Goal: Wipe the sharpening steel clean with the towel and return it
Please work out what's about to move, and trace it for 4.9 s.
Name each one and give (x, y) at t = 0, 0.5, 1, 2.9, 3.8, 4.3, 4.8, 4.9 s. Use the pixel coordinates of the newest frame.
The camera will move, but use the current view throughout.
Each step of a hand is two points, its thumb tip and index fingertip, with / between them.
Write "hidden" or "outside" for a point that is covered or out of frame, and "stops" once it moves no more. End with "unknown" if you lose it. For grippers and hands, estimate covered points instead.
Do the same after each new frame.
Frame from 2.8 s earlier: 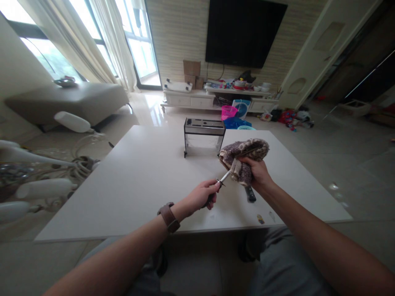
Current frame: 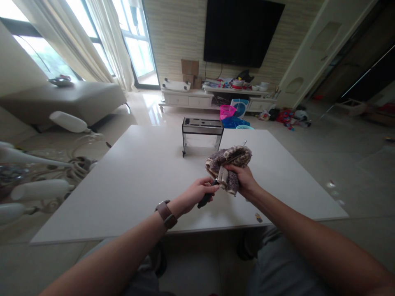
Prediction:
brown patterned towel: (228, 164) (250, 151) hidden (250, 151) (236, 155) (248, 152) (235, 158) (223, 168)
left hand: (220, 187)/(215, 189) (221, 190)/(215, 191) (217, 182)/(218, 193) (217, 185)/(217, 197) (215, 183)/(216, 193) (220, 193)/(215, 194) (215, 182)/(216, 194) (215, 183)/(214, 189)
right hand: (225, 167)/(227, 161) (246, 152)/(248, 149) unknown

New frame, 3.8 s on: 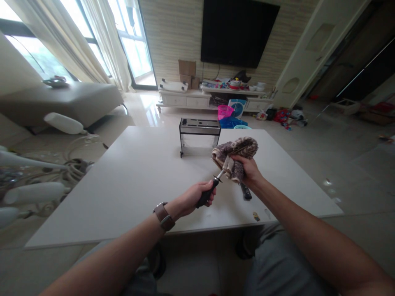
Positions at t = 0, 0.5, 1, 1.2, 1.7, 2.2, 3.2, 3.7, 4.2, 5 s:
brown patterned towel: (235, 155) (247, 151) (234, 157) (222, 167) (235, 155) (251, 147) (223, 169) hidden hidden (226, 166)
left hand: (215, 182)/(215, 192) (219, 192)/(214, 193) (214, 182)/(215, 193) (214, 182)/(213, 189) (214, 180)/(215, 193) (217, 187)/(216, 192) (214, 184)/(212, 190) (215, 185)/(218, 192) (219, 183)/(218, 185) (219, 184)/(217, 189)
right hand: (231, 157)/(234, 152) (243, 151)/(245, 149) (230, 160)/(231, 158) (220, 169)/(221, 165) (231, 157)/(234, 152) (246, 148)/(246, 146) (219, 172)/(221, 166) unknown

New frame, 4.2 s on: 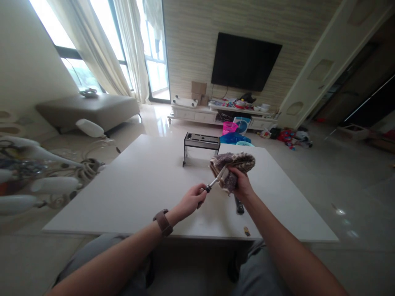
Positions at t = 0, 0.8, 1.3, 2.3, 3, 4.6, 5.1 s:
black-handled sharpening steel: (214, 182) (214, 186) (209, 190) (207, 193) (203, 189) (205, 196) (208, 199)
brown patterned towel: hidden (218, 178) (237, 170) (222, 181) (220, 184) (209, 188) (231, 178)
left hand: (210, 192)/(209, 194) (210, 193)/(208, 198) (203, 200)/(201, 205) (202, 202)/(201, 208) (197, 197)/(197, 205) (200, 204)/(198, 210) (203, 204)/(203, 216)

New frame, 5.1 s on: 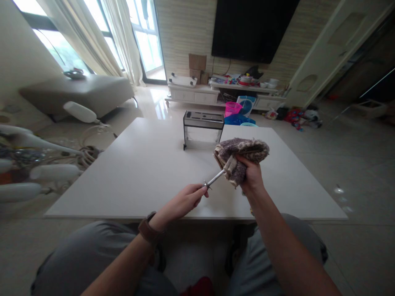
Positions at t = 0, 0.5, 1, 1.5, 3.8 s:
brown patterned towel: (239, 156) (249, 153) (213, 169) (223, 162) hidden
left hand: (208, 186)/(208, 198) (204, 183)/(204, 195) (205, 186)/(204, 191) (207, 185)/(206, 194) (209, 188)/(209, 195)
right hand: (236, 155)/(239, 152) (242, 153)/(244, 150) (208, 174)/(212, 165) (219, 165)/(223, 158) unknown

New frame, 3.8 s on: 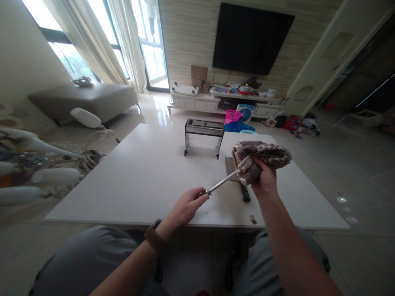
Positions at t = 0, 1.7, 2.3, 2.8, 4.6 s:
black-handled sharpening steel: (216, 187) (216, 183) (211, 181) (216, 187) (212, 179)
brown patterned towel: hidden (252, 158) (216, 174) (261, 156) (241, 162)
left hand: (210, 195)/(209, 201) (209, 194)/(208, 196) (206, 194)/(205, 197) (208, 197)/(210, 202) (206, 191)/(205, 193)

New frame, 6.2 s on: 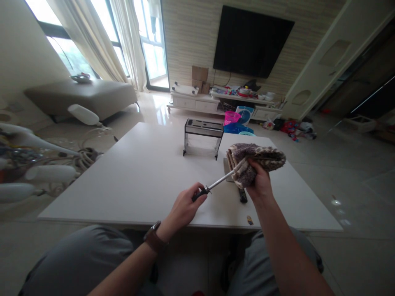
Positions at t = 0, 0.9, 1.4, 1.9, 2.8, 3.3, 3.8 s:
black-handled sharpening steel: (214, 184) (210, 196) (202, 202) (200, 203) (198, 152) (184, 167) (189, 168)
brown patterned towel: (253, 160) (216, 179) (204, 186) (191, 189) (178, 143) (167, 144) (157, 146)
left hand: (207, 196)/(205, 195) (195, 185)/(196, 183) unknown
right hand: (248, 159)/(249, 158) (215, 181)/(214, 176) (205, 195)/(207, 182) (201, 194)/(202, 180) (209, 164)/(209, 169) (191, 180)/(191, 181) (198, 181)/(202, 187)

